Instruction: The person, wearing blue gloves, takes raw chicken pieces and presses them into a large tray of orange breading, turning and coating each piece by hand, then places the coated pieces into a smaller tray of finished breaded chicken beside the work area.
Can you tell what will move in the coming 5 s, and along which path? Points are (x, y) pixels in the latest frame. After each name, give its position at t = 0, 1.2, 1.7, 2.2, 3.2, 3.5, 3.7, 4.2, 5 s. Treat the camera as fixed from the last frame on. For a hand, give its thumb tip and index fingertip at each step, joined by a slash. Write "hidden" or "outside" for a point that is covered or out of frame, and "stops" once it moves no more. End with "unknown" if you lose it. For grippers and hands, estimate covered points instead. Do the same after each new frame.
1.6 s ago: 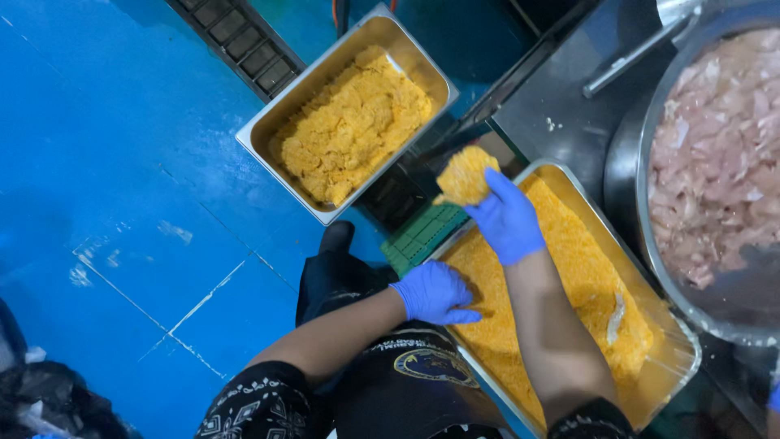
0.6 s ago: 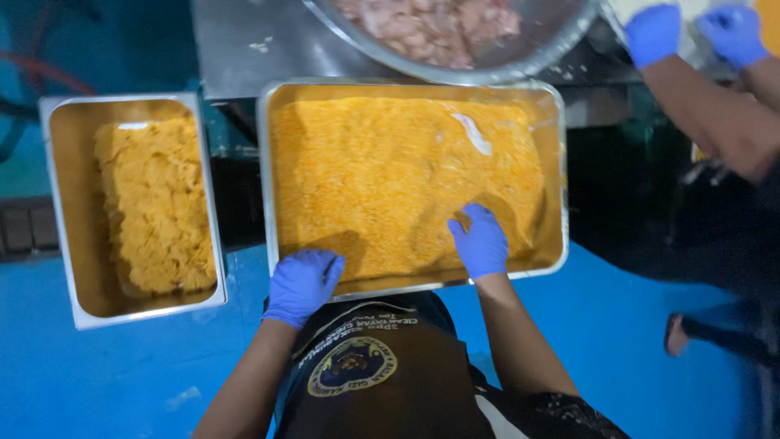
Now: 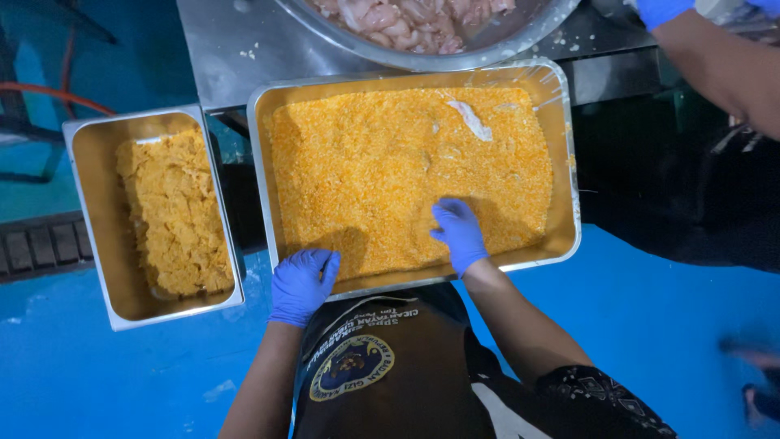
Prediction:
breaded chicken piece: hidden (324, 207) (333, 218) (334, 201) (337, 207) (334, 208) (327, 216) (341, 210) (346, 205)
right hand: (435, 207)/(439, 200) (364, 256)/(366, 222) (344, 252)/(327, 215) (318, 240)/(322, 185) (343, 233)/(317, 199) (338, 208)/(330, 185) (334, 216)/(322, 196) (358, 220)/(360, 197) (324, 243)/(323, 190)

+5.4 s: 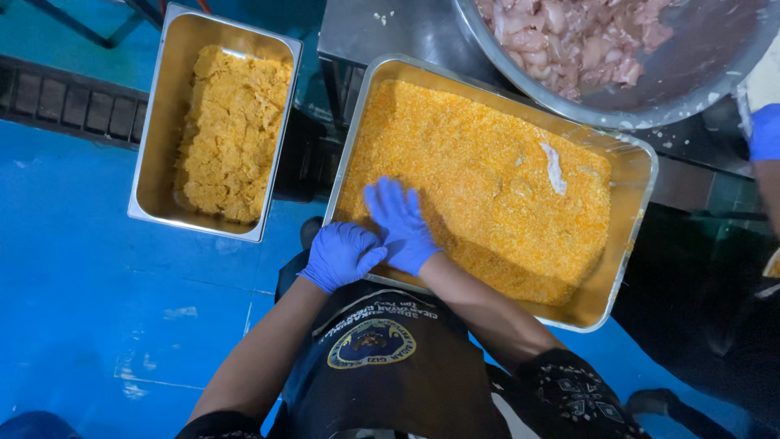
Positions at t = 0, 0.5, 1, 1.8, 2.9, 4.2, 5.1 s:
breaded chicken piece: (396, 201) (403, 219) (394, 204) hidden hidden hidden hidden
breaded chicken piece: hidden hidden hidden hidden hidden (457, 203) (394, 174)
left hand: (386, 253)/(373, 247) (388, 253)/(366, 252) (388, 254)/(366, 251) (372, 262)/(356, 259) (378, 256)/(363, 258) (388, 241)/(370, 245) (397, 246)/(382, 208)
right hand: (367, 236)/(373, 190) (406, 212)/(415, 202) (399, 200)/(395, 197) (441, 186)/(442, 181) (423, 189)/(413, 190) (447, 210)/(458, 205) (427, 220)/(425, 208)

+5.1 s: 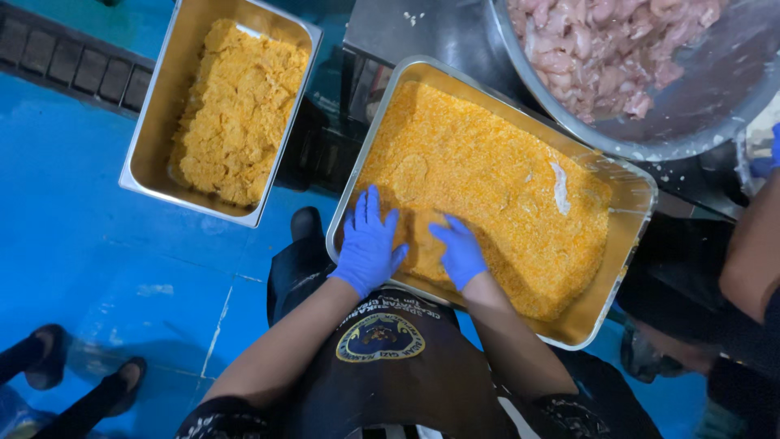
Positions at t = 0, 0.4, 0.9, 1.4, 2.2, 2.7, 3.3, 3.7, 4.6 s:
breaded chicken piece: (411, 177) (412, 187) (411, 177) (422, 187) (409, 192) (451, 184) (293, 141) hidden hidden
left hand: (405, 249)/(394, 209) (398, 249)/(391, 234) (398, 250)/(385, 248) (401, 254)/(386, 254) (395, 257)/(386, 259) (401, 261)/(388, 260) (395, 272)/(383, 269) (394, 271)/(383, 268) (450, 254)/(452, 226)
right hand: (434, 225)/(432, 212) (398, 216)/(400, 177) (382, 201)/(403, 155) (401, 223)/(418, 162) (410, 195)/(413, 174) (464, 181)/(465, 173) (316, 131)/(305, 118) (299, 113)/(296, 101) (446, 254)/(448, 240)

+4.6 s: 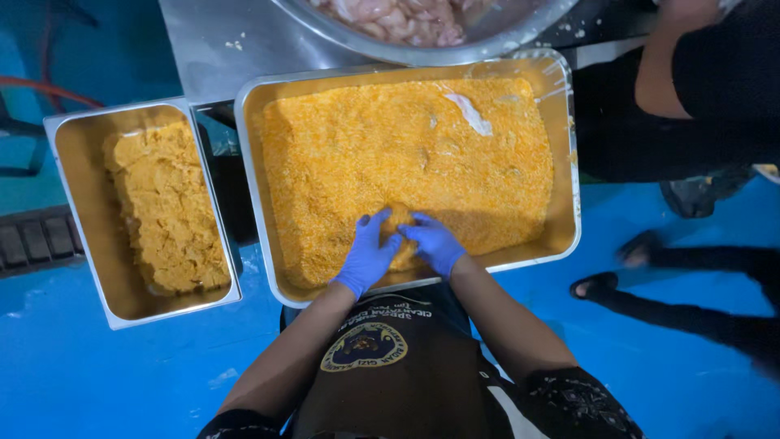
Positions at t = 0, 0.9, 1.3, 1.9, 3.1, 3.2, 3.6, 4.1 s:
breaded chicken piece: hidden (411, 146) (406, 145) (319, 200) (319, 191) (322, 191) (311, 187) (316, 194)
left hand: (398, 238)/(387, 210) (349, 251)/(345, 234) (333, 260)/(326, 247) (336, 264)/(328, 254) (332, 264)/(325, 256) (331, 263)/(324, 255) (340, 268)/(330, 269) (343, 273)/(335, 275)
right hand: (398, 237)/(396, 222) (405, 170)/(392, 138) (408, 160)/(403, 133) (387, 219)/(393, 194) (337, 236)/(328, 189) (338, 238)/(334, 193) (306, 226)/(296, 173) (323, 214)/(314, 178)

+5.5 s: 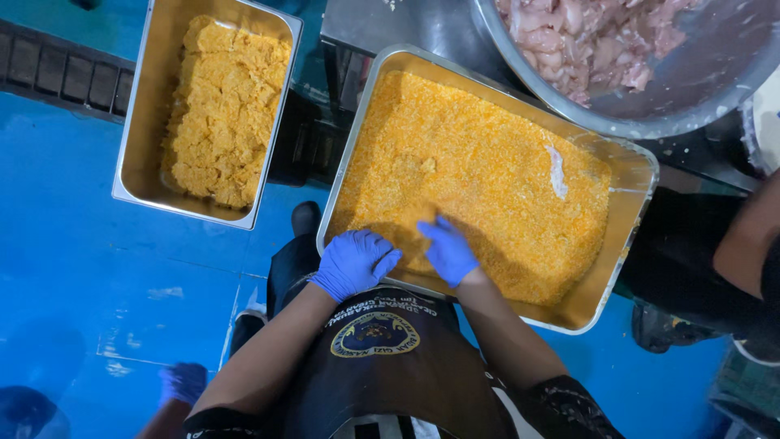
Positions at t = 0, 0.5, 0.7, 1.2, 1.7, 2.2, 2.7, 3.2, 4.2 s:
breaded chicken piece: (417, 173) (422, 172) (413, 175) (402, 191) (397, 174) (396, 176) (406, 181) (405, 182) (210, 72)
left hand: (398, 258)/(385, 255) (399, 258)/(386, 255) (399, 257)/(387, 254) (403, 267)/(390, 258) (403, 269)/(386, 259) (400, 268)/(383, 261) (396, 273)/(381, 269) (379, 273)/(372, 265) (363, 285)/(365, 280)
right hand: (423, 224)/(422, 214) (385, 194)/(412, 152) (376, 204)/(406, 156) (377, 228)/(377, 187) (412, 172)/(396, 156) (413, 197)/(402, 172) (413, 204)/(417, 183) (392, 202)/(413, 173) (186, 78)/(191, 54)

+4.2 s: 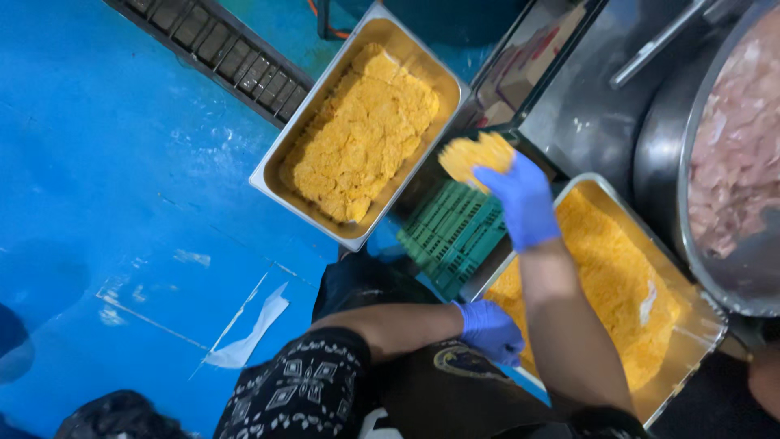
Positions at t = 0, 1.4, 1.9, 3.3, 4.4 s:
left hand: (518, 370)/(505, 359) (533, 347)/(535, 339) (539, 333)/(540, 326) (551, 350)/(550, 323) (547, 344)/(547, 333)
right hand: (483, 172)/(482, 147) (646, 377)/(635, 371) (590, 362)/(628, 356) (543, 314)/(532, 305) (518, 314)/(545, 275)

